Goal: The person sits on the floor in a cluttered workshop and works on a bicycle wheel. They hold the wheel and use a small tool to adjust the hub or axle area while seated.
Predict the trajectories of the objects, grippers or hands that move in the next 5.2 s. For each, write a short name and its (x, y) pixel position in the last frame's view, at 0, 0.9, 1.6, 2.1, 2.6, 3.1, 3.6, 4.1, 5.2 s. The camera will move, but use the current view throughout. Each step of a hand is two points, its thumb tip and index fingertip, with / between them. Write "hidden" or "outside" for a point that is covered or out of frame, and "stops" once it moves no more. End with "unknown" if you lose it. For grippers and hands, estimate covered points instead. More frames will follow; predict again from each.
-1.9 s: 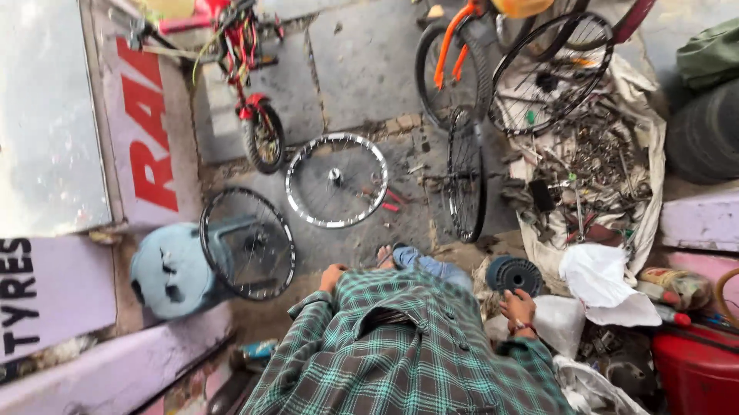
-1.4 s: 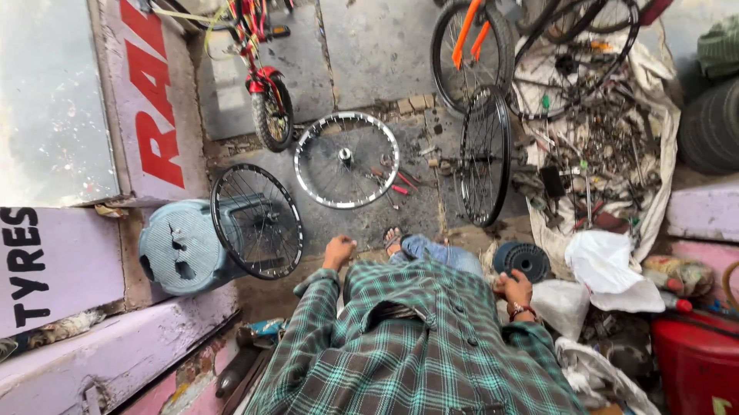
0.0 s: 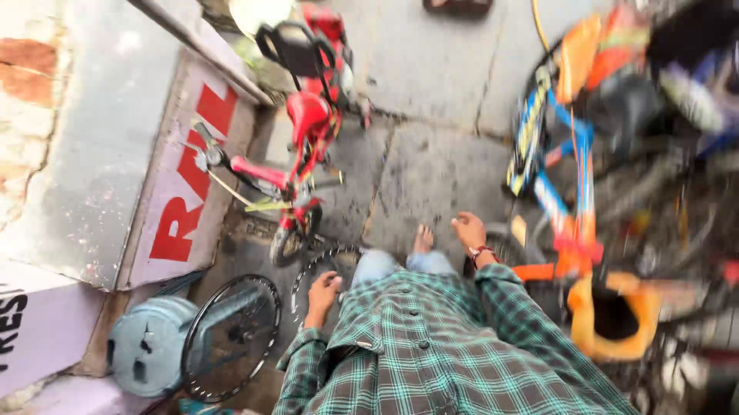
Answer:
left hand: (349, 264)/(345, 258) (375, 62)/(375, 67) outside outside outside outside outside outside outside
right hand: (440, 205)/(451, 195) outside outside outside outside outside outside outside outside

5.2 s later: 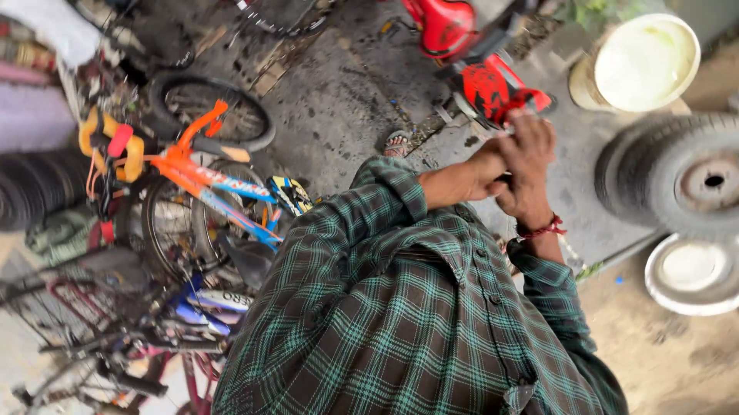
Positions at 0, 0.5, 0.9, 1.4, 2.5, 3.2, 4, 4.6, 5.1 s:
left hand: (525, 170)/(530, 158) (440, 114)/(442, 59) (273, 20)/(314, 7) (202, 20)/(208, 21) outside outside outside outside outside
right hand: (489, 179)/(501, 125) (449, 64)/(448, 27) (257, 59)/(258, 1) outside outside outside outside outside outside/(8, 1)

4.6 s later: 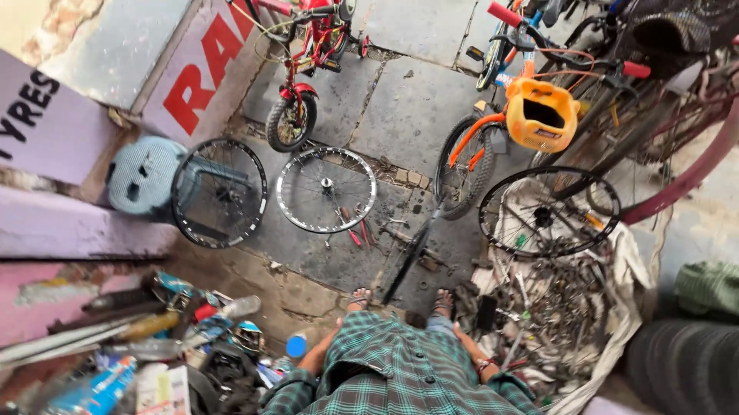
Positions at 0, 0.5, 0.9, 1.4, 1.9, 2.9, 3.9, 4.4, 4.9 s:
black spoked bicycle wheel: (410, 256) (410, 256) (410, 256) (410, 256) (410, 256) (410, 256) (410, 256) (409, 273) (408, 278)
left hand: (351, 322)/(354, 328) (364, 333)/(351, 333) (358, 366)/(349, 355) (331, 373)/(334, 354) unknown
right hand: (434, 316)/(442, 319) (462, 297)/(471, 290) (458, 329)/(459, 312) (484, 315)/(479, 297) (478, 306)/(479, 288) (420, 291)/(422, 281) (415, 287)/(413, 273) (389, 275)/(385, 261) (387, 274)/(386, 269)

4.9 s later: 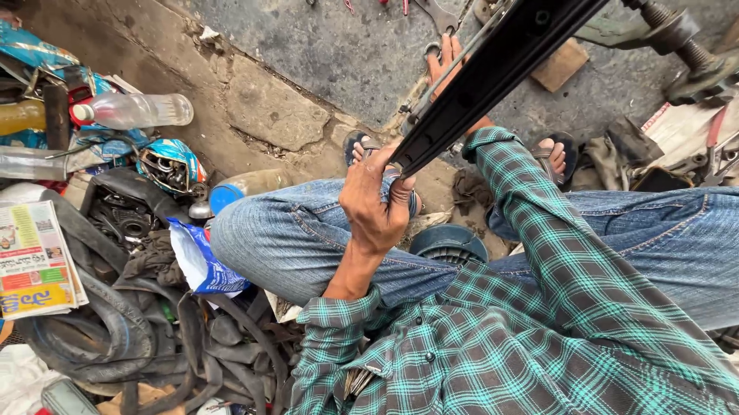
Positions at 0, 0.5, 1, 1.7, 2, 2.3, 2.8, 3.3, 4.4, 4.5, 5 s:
black spoked bicycle wheel: (491, 69) (466, 79) (435, 133) (435, 133) (432, 134) (434, 135) (437, 132) (436, 127) (442, 124) (429, 119) (426, 123)
small round metal spoke wrench: (433, 52) hidden hidden hidden hidden hidden hidden (464, 144) (459, 178) (458, 169) (457, 172)
left hand: (411, 173)/(394, 146) (414, 182)/(376, 148) (398, 188)/(357, 136) (408, 198)/(373, 143) (434, 192)/(392, 132) (422, 198)/(384, 134) (429, 174)/(391, 129) (425, 166)/(405, 135) (428, 164)/(398, 137) (428, 161)/(398, 136) (436, 170)/(404, 135)
right hand: (429, 73)/(430, 61) (430, 108)/(427, 89) (459, 134)/(459, 117) (467, 130)/(466, 136) (473, 125)/(479, 142) (466, 125)/(471, 141) (463, 125)/(469, 145) (466, 132)/(469, 129) (459, 141)/(455, 150) stops

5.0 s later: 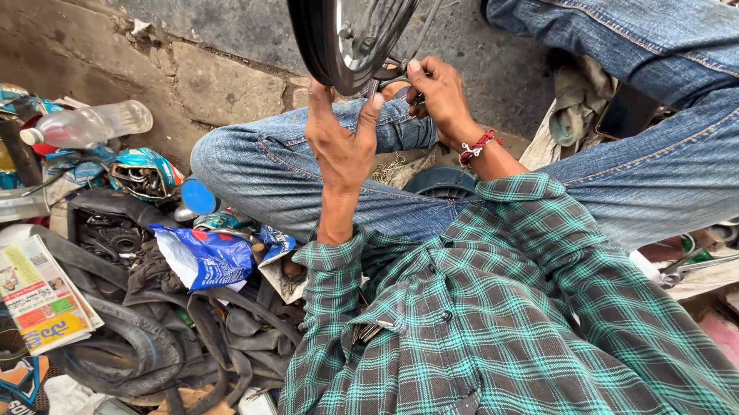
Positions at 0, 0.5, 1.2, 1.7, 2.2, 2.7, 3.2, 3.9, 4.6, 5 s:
left hand: (380, 94)/(335, 63) (359, 82)/(344, 72) (362, 90)/(345, 90) (353, 104)/(287, 62) (360, 78)/(305, 50) (352, 74)/(305, 48) (363, 84)/(332, 70) (363, 87)/(346, 78) (353, 85)/(324, 62) (352, 83)/(302, 50)

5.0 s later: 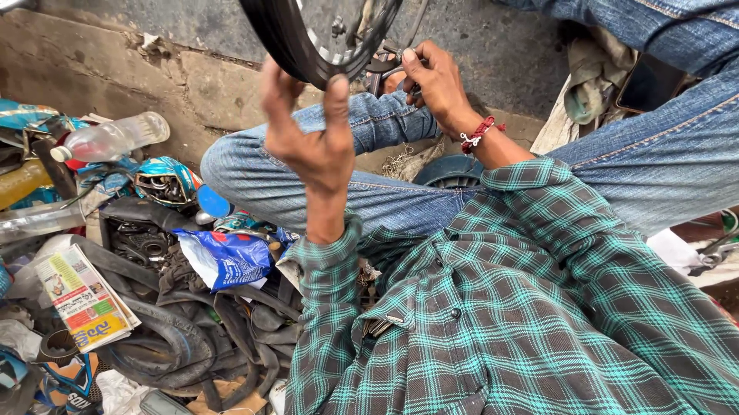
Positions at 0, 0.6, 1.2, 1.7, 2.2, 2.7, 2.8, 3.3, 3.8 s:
black spoked bicycle wheel: (323, 37) (326, 43) (324, 47) (326, 47) (336, 49) (326, 41) (338, 46) (340, 57) (340, 58)
small round metal spoke wrench: (415, 90) (416, 90) (415, 92) (416, 91) (439, 75) (442, 43) (443, 48) (469, 31) (465, 40)
left hand: (336, 83)/(285, 54) (352, 78)/(314, 61) (329, 97)/(273, 73) (351, 83)/(315, 65) (343, 83)/(327, 70) (338, 92)/(302, 64) (356, 79)/(326, 67) (354, 82)/(332, 62) (361, 81)/(307, 47)
right hand: (407, 50)/(409, 68) (406, 50)/(409, 69) (405, 51)/(408, 70) (407, 52)/(409, 69) (448, 32)/(440, 44) (449, 44)/(443, 31) (448, 45)/(440, 33) (475, 35)/(475, 15) (470, 35)/(467, 20)

